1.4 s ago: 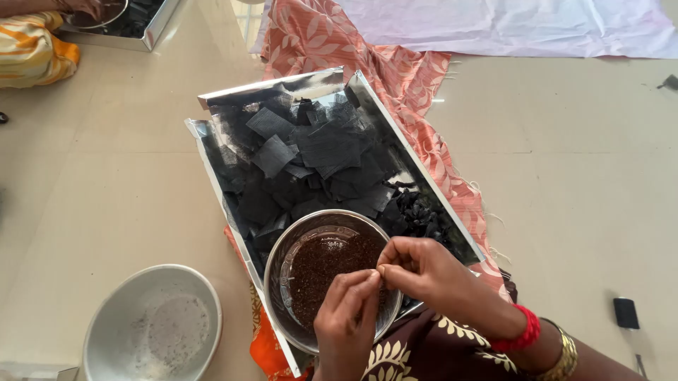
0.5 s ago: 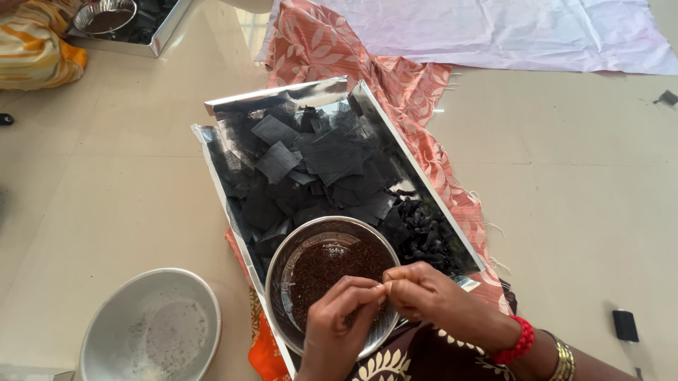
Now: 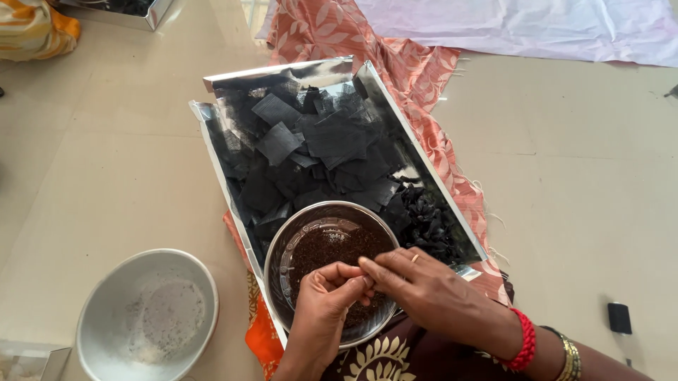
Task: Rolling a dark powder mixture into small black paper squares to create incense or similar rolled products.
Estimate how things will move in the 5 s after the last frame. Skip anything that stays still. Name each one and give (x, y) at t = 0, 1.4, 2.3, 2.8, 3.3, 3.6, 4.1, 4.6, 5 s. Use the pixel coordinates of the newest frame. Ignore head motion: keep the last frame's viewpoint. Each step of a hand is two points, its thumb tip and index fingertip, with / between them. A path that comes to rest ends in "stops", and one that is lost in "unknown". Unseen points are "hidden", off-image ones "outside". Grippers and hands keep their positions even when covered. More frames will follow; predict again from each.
small black paper roll: (370, 279) (380, 290) hidden hidden hidden hidden hidden hidden hidden
black paper wrapper: hidden hidden hidden (373, 254) (355, 269) (355, 274) (369, 285) (372, 286) (361, 271)
left hand: (364, 277)/(368, 274) (376, 297)/(378, 292) (369, 282)/(370, 269) (356, 266)/(351, 243) (338, 269)/(348, 260) (339, 270)/(351, 261) (360, 277)/(372, 268) (363, 279)/(376, 270) (344, 270)/(356, 259)
right hand: (391, 293)/(365, 260) (385, 290)/(390, 289) (413, 233)/(389, 210) (395, 251)/(388, 251) (383, 293)/(372, 279) (390, 305)/(385, 299) (382, 284)/(373, 273) (382, 280)/(372, 272) (384, 289)/(373, 263)

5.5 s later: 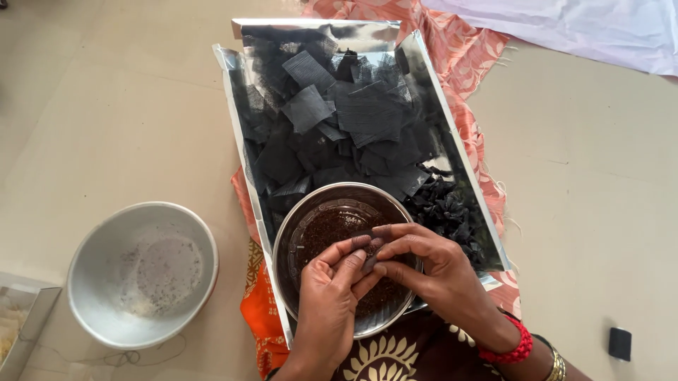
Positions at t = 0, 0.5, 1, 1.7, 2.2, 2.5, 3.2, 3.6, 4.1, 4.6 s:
black paper wrapper: (370, 252) (372, 255) (375, 252) (380, 241) (379, 257) (384, 260) (388, 258) (387, 263) (386, 263) (386, 272)
left hand: (357, 250)/(369, 240) (364, 251)/(373, 246) (366, 255)/(377, 250) (366, 255)/(372, 247) (373, 265)/(377, 248) (379, 263)/(372, 248) (381, 261)/(381, 249) (381, 263)/(385, 256) (381, 261)/(388, 257) (378, 267)/(384, 263)
right hand: (383, 270)/(379, 259) (387, 264)/(382, 257) (391, 253)/(387, 247) (390, 254)/(385, 226) (390, 264)/(385, 252) (390, 266)/(384, 252) (392, 265)/(386, 255) (397, 267)/(388, 259) (393, 262)/(385, 259) (395, 277)/(392, 266)

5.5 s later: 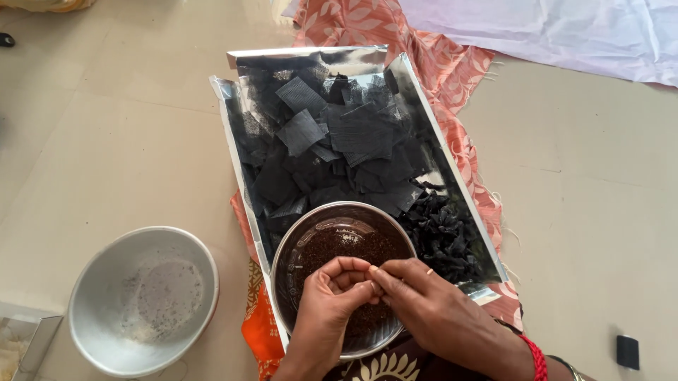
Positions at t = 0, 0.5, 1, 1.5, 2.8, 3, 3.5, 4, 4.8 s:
black paper wrapper: (374, 279) (392, 290) (364, 283) (386, 289) (437, 238) hidden hidden hidden hidden
black paper wrapper: hidden hidden hidden hidden hidden hidden (397, 206) (354, 256) (357, 267)
left hand: (374, 282)/(371, 268) (387, 299)/(385, 289) (363, 283)/(358, 276) (380, 294)/(373, 294) (383, 283)/(382, 269) (374, 277)/(377, 270) (370, 270)/(378, 259) (357, 259)/(367, 246) (352, 261)/(365, 260)
right hand: (387, 304)/(370, 268) (402, 292)/(412, 305) (384, 312)/(364, 266) (390, 286)/(394, 296) (443, 242)/(443, 236) (415, 216)/(417, 199) (420, 215)/(416, 206) (381, 295)/(367, 264) (375, 264)/(373, 234)

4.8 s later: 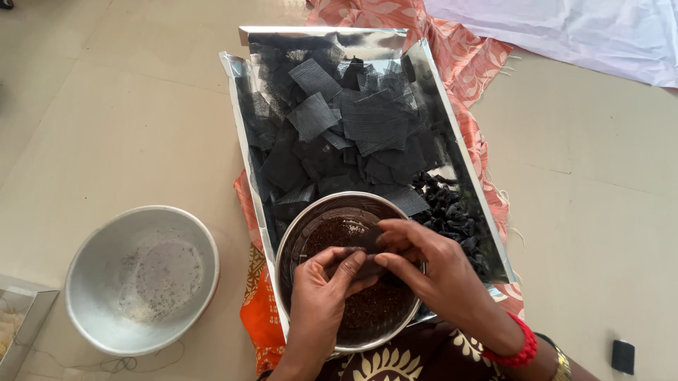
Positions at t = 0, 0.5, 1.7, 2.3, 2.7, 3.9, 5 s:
black paper wrapper: (364, 259) (345, 253) (374, 275) (372, 278) (368, 274) (370, 287) (382, 263)
left hand: (359, 253)/(372, 252) (337, 246)/(350, 239) (367, 265)/(383, 258) (363, 264)/(379, 258) (354, 262)/(371, 255) (365, 272)/(373, 272) (383, 277)/(378, 259)
right hand: (383, 258)/(383, 227) (397, 231)/(395, 216) (391, 275)/(376, 261) (392, 282)/(381, 270) (400, 287)/(390, 260) (393, 293)/(382, 275) (399, 268)/(400, 262)

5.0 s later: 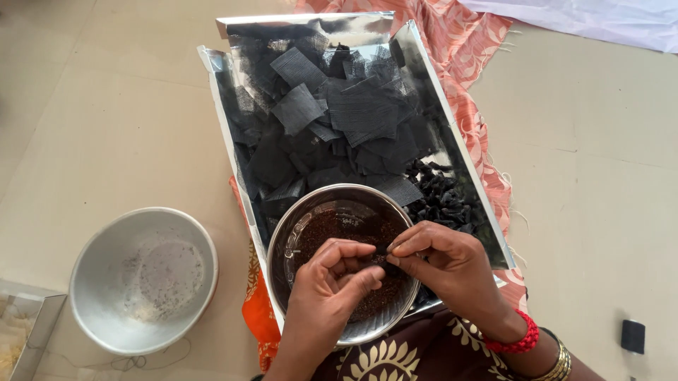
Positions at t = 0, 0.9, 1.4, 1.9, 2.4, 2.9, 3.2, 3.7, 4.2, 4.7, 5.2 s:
black paper wrapper: (379, 259) (386, 261) (392, 276) (387, 275) (389, 271) (404, 268) (403, 265) (407, 274) (389, 268) (413, 281) (392, 271)
left hand: (380, 274)/(375, 255) (379, 268)/(368, 245) (379, 276)/(384, 261) (375, 277)/(375, 266) (380, 271)/(378, 262) (405, 279)/(399, 259) (397, 278)/(390, 259) (402, 282)/(398, 269) (385, 271)/(376, 256) (411, 294)/(403, 281) (385, 271)/(373, 259)
right hand: (398, 263)/(399, 257) (387, 272)/(382, 254) (401, 278)/(394, 271) (404, 275)/(397, 269) (400, 276)/(395, 265) (413, 263)/(410, 263) (414, 273)/(405, 256) (413, 285)/(419, 284) (404, 291)/(388, 249) (424, 281)/(439, 301) (413, 292)/(394, 249)

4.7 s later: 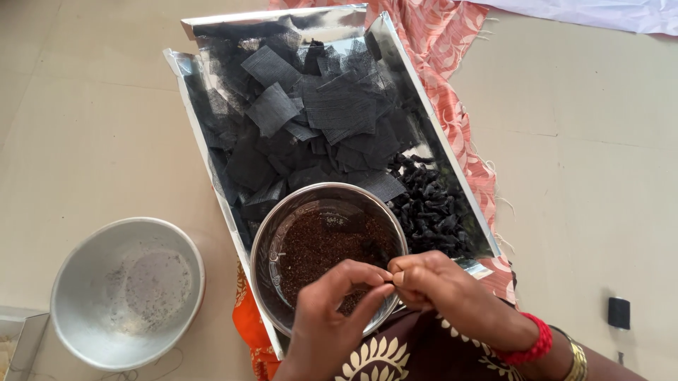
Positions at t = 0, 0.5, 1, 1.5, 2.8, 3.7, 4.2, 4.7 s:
black paper wrapper: (391, 279) (369, 271) (388, 279) (373, 274) (389, 281) (438, 218) hidden hidden
left hand: (388, 293)/(380, 281) (362, 271)/(350, 259) (387, 288)/(375, 281) (368, 277)/(355, 270) (381, 288)/(383, 277) (354, 252)/(351, 228) (358, 262)/(352, 244) (360, 259)/(361, 258)
right hand: (404, 278)/(419, 297) (390, 292)/(368, 249) (393, 276)/(405, 293) (396, 297)/(375, 262) (398, 276)/(415, 298) (443, 226)/(442, 213) (383, 272)/(373, 254) (400, 251)/(390, 242)

